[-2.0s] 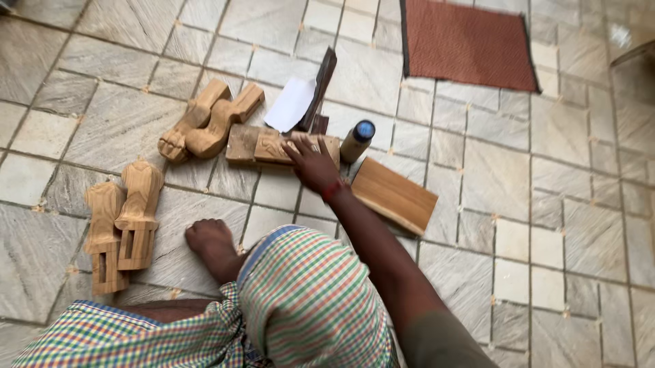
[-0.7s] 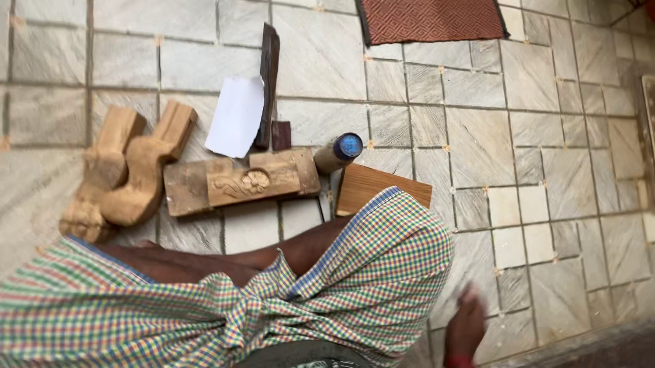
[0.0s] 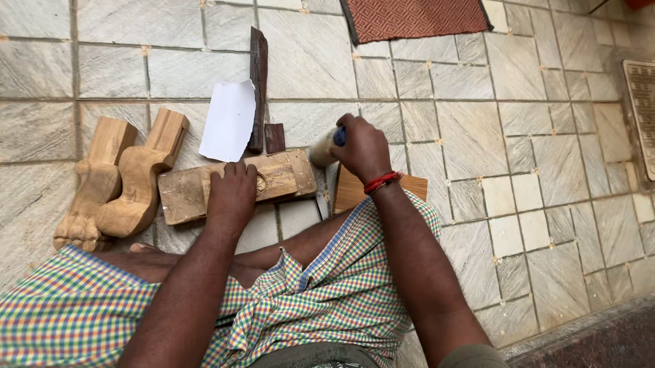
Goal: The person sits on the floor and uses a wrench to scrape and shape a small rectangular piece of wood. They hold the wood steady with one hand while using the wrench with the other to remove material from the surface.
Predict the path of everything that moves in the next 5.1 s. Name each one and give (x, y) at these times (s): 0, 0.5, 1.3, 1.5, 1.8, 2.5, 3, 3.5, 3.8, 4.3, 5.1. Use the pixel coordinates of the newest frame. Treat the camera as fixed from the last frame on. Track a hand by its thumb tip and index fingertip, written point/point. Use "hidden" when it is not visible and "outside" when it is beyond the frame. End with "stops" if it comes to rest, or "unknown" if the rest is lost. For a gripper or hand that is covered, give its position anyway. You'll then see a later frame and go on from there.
notched wooden plank: (237, 188) (238, 153) (232, 163) (231, 162) (231, 165) (233, 161) (240, 160) (238, 162) (245, 164) (239, 162) (228, 159)
flower-carved wooden block: (258, 184) (256, 154) (241, 165) (247, 163) (253, 165) (254, 161) (261, 162) (286, 131) (409, 163) (439, 169) (428, 178)
bottle with blue cap: (327, 146) (336, 115) stops
left hand: (248, 210)/(246, 173) (251, 179)/(246, 135) (208, 189)/(199, 129) (192, 186)/(187, 136) (195, 199)/(189, 139) (199, 198)/(191, 142) (190, 182)/(194, 140) (203, 196)/(196, 143) (210, 186)/(202, 140) (225, 197)/(220, 139) (211, 183)/(204, 128)
right hand: (333, 151)/(343, 127) (335, 117)/(357, 67) (245, 189)/(238, 138) (219, 189)/(222, 141) (220, 193)/(223, 146) (219, 197)/(211, 147) (222, 182)/(213, 154) (291, 160)/(277, 100) (401, 181)/(406, 146) (423, 199)/(440, 179) (398, 251)/(393, 250)

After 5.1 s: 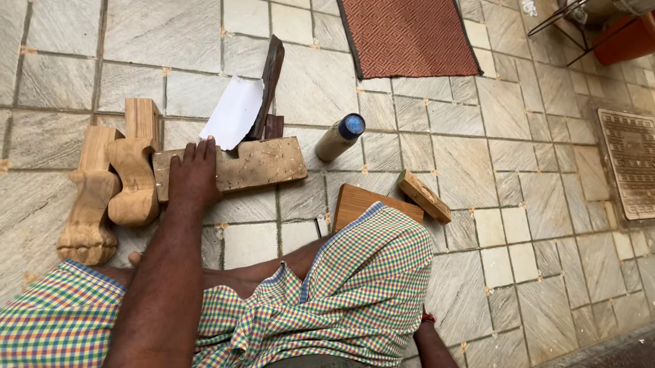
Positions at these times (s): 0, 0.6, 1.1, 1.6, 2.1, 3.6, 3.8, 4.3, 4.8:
adjustable metal wrench: hidden (433, 193) (297, 185) (271, 173) (280, 183) (288, 187) stops
left hand: (214, 192)/(210, 138) (258, 173)/(273, 178) (273, 180)/(280, 178) (260, 172)/(262, 163) (265, 175)/(267, 169) (282, 190)/(279, 189) (281, 189)/(275, 188) (221, 183)/(206, 148) (204, 178)/(209, 135)
right hand: (391, 263)/(385, 261) (441, 222)/(432, 217) (307, 195)/(320, 199) (270, 171)/(269, 184) (278, 178)/(276, 180) (288, 181)/(295, 193) (293, 185)/(299, 200) (289, 199)/(299, 193) (293, 187)/(312, 199)

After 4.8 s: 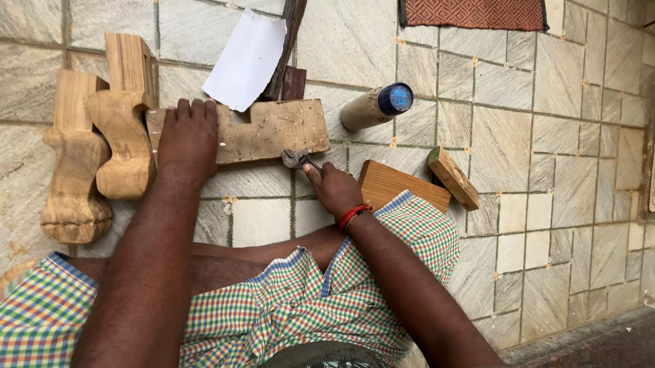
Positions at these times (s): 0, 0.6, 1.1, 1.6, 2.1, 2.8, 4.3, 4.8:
notched wooden plank: (237, 133) (238, 128) (239, 129) (233, 128) (233, 128) (233, 128) (275, 107) (276, 106)
adjustable metal wrench: (302, 160) (301, 155) (302, 158) (305, 159) (298, 157) (302, 161) (315, 121) (312, 119)
left hand: (200, 147)/(207, 94) (207, 168)/(203, 98) (209, 154)/(204, 94) (282, 153)/(293, 166) (283, 152)/(293, 164) (282, 152)/(290, 165) (274, 179)/(215, 129) (273, 180)/(221, 127)
right hand: (306, 166)/(325, 179) (302, 163)/(325, 177) (306, 163)/(311, 172) (307, 152)/(305, 156) (299, 151)/(305, 167) (310, 173)/(320, 164) (317, 136)/(325, 133) (311, 132)/(320, 133)

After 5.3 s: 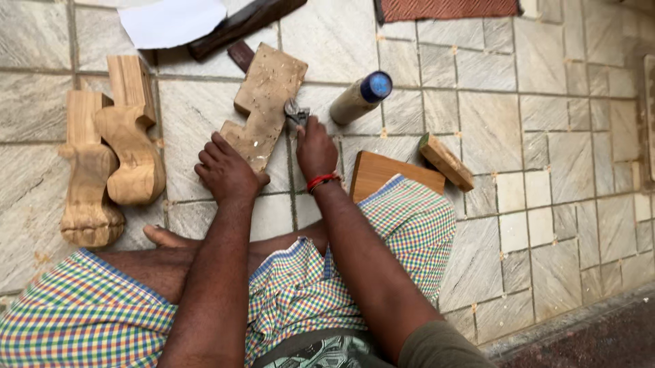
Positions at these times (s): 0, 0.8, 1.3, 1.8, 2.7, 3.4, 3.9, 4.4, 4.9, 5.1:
adjustable metal wrench: (298, 116) (299, 107) (305, 104) (301, 133) (285, 146) (284, 142) (284, 139) (297, 154) (358, 29) (338, 60)
left hand: (267, 179)/(212, 133) (268, 179)/(210, 134) (273, 177)/(212, 133) (272, 171)/(217, 127) (273, 167)/(213, 139) (274, 165)/(214, 137) (275, 169)/(215, 137) stops
right hand: (299, 125)/(310, 122) (300, 118)/(312, 120) (311, 108)/(299, 117) (298, 145)/(306, 146) (294, 144)/(295, 165) (291, 142)/(293, 161) (290, 138)/(287, 158) (303, 144)/(294, 148) (384, 50)/(385, 55) (462, 5)/(458, 19)

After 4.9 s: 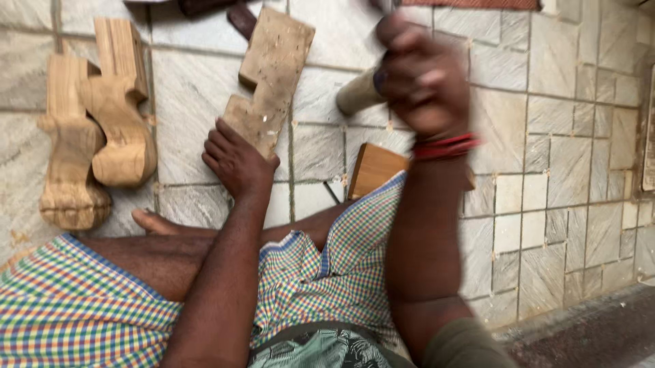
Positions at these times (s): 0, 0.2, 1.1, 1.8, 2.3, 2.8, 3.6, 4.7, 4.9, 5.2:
adjustable metal wrench: (383, 8) (357, 43) (282, 144) (279, 153) (278, 156) (275, 147) stops
left hand: (277, 160)/(214, 120) (277, 159)/(213, 120) (281, 160)/(215, 116) (265, 149)/(220, 125) (262, 145)/(252, 141) (259, 141)/(250, 145) (258, 140)/(248, 141) stops
right hand: (410, 34)/(411, 39) outside/(506, 2) (293, 156)/(290, 166) (288, 166)/(286, 182) (284, 165)/(282, 182) (277, 149)/(276, 181) (279, 148)/(277, 179) (276, 143)/(277, 160) (277, 141)/(279, 150) (281, 133)/(277, 156)

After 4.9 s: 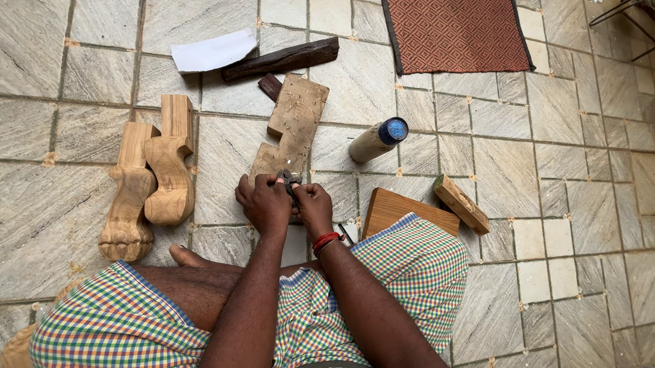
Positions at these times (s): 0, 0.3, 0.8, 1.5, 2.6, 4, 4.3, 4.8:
adjustable metal wrench: (292, 186) (291, 186) (291, 184) (296, 197) (327, 197) (328, 192) (329, 206) (282, 175)
left hand: (280, 182)/(271, 181) (282, 184)/(272, 183) (282, 183)/(272, 183) (293, 208)/(245, 170) (300, 170)/(302, 167) (322, 184)/(314, 165) (317, 184)/(308, 164) (266, 173)/(265, 169)
right hand: (295, 184)/(297, 191) (299, 177)/(295, 197) (297, 181)/(297, 206) (301, 205)/(298, 209) (335, 197)/(320, 198) (329, 185)/(325, 190) (330, 196)/(335, 188) (281, 183)/(288, 170)

